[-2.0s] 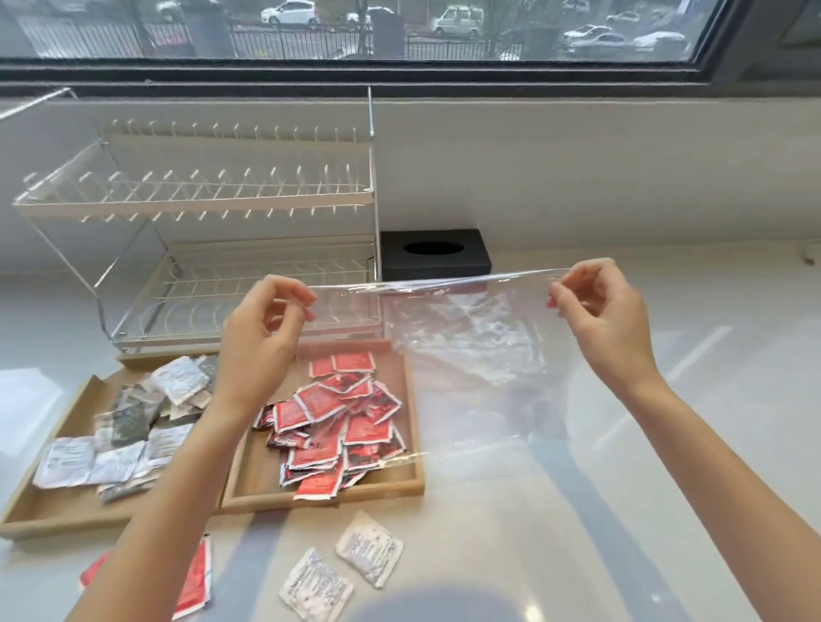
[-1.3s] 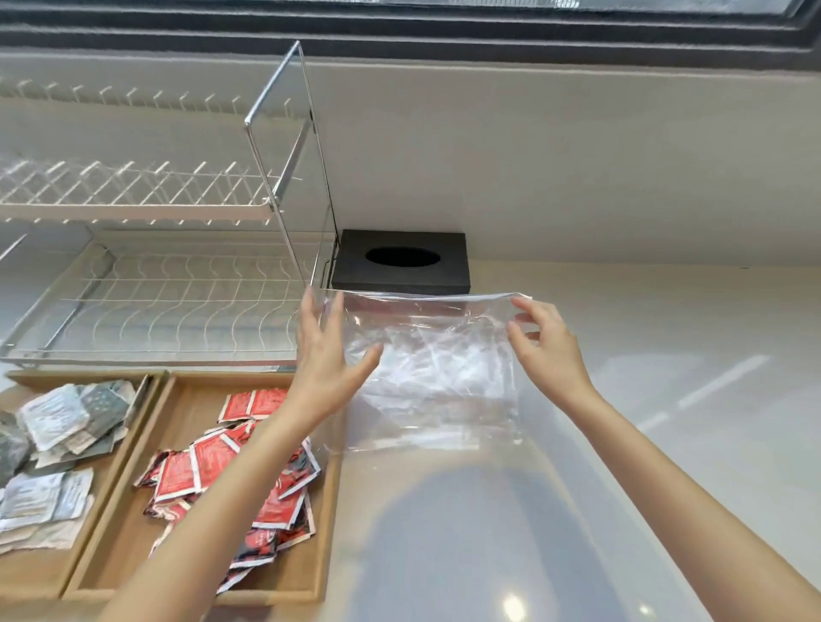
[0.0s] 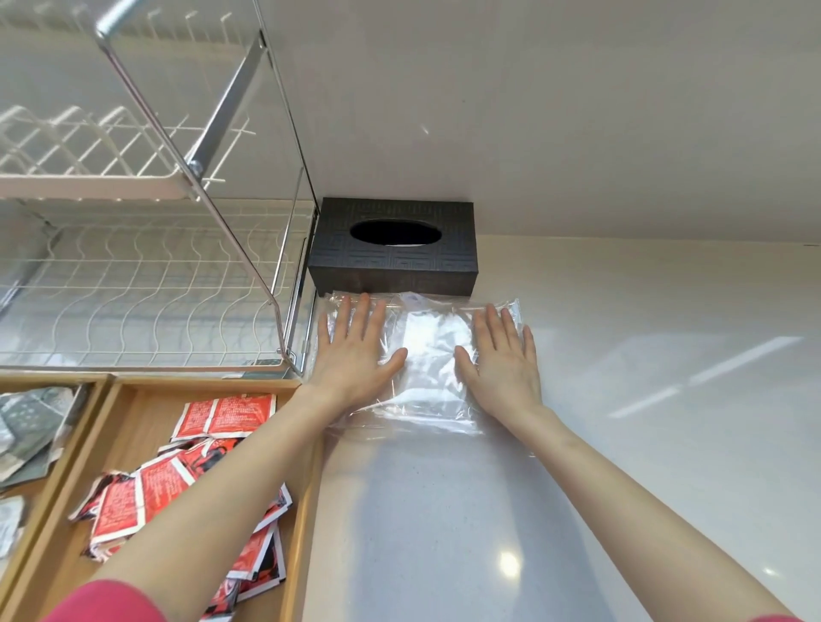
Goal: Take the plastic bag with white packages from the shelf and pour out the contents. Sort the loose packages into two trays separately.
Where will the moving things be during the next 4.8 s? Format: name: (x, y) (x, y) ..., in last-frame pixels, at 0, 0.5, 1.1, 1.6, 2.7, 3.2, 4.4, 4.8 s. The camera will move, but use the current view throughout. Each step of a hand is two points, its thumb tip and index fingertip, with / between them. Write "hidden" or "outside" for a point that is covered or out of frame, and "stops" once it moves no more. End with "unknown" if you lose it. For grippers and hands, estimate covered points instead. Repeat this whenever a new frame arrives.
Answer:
left hand: (401, 344)/(380, 295) (383, 350)/(362, 294) (126, 567)/(124, 428) outside outside outside outside outside
right hand: (462, 344)/(480, 307) (444, 353)/(459, 296) (220, 558)/(243, 448) outside outside outside outside (50, 594)/(50, 592)

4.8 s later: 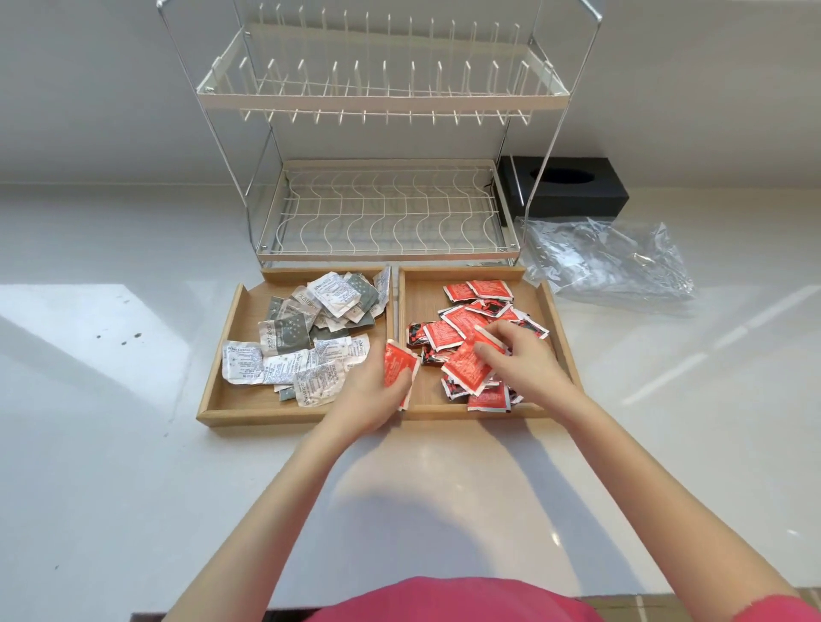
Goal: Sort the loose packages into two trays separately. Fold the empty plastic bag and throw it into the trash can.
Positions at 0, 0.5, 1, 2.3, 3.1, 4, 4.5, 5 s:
clear plastic zip bag: (605, 260) (605, 260) (605, 260) (604, 260) (609, 278) (639, 287) (542, 449) outside
second clear plastic bag: (605, 263) (605, 263) (605, 263) (604, 262) (608, 275) (637, 283) (539, 440) outside
red packet: (400, 368) (452, 364) (443, 358) stops
red packet: (471, 364) (496, 358) (490, 351) hidden hidden hidden hidden hidden
left hand: (413, 363)/(402, 358) (479, 371)/(459, 320) (481, 388)/(471, 327) (581, 245)/(537, 221) (576, 246)/(541, 223) (606, 274)/(623, 263) (469, 451)/(485, 441) outside
right hand: (476, 341)/(473, 342) (487, 366)/(499, 318) (478, 386)/(490, 323) (673, 247)/(680, 231) (678, 268)/(674, 260) (716, 295)/(710, 290) (643, 406)/(637, 404) outside

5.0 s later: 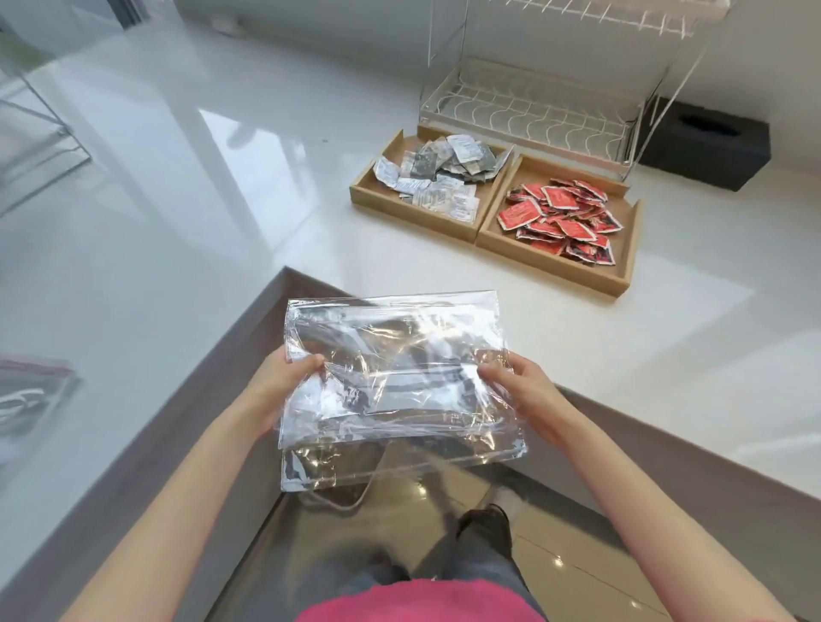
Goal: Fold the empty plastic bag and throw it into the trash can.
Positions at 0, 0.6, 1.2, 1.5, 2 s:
clear plastic zip bag: (398, 385) (351, 431) (333, 427) (333, 440) (341, 444)
second clear plastic bag: (398, 378) (351, 427) (333, 427) (334, 440) (341, 444)
left hand: (320, 363)/(325, 361) (297, 440)/(262, 430) (327, 428)/(328, 426) (330, 441)/(335, 437) (332, 446)/(336, 443)
right hand: (473, 372)/(466, 362) (413, 412)/(401, 407) (352, 424)/(344, 423) (343, 438)/(340, 437) (344, 456)/(349, 446)

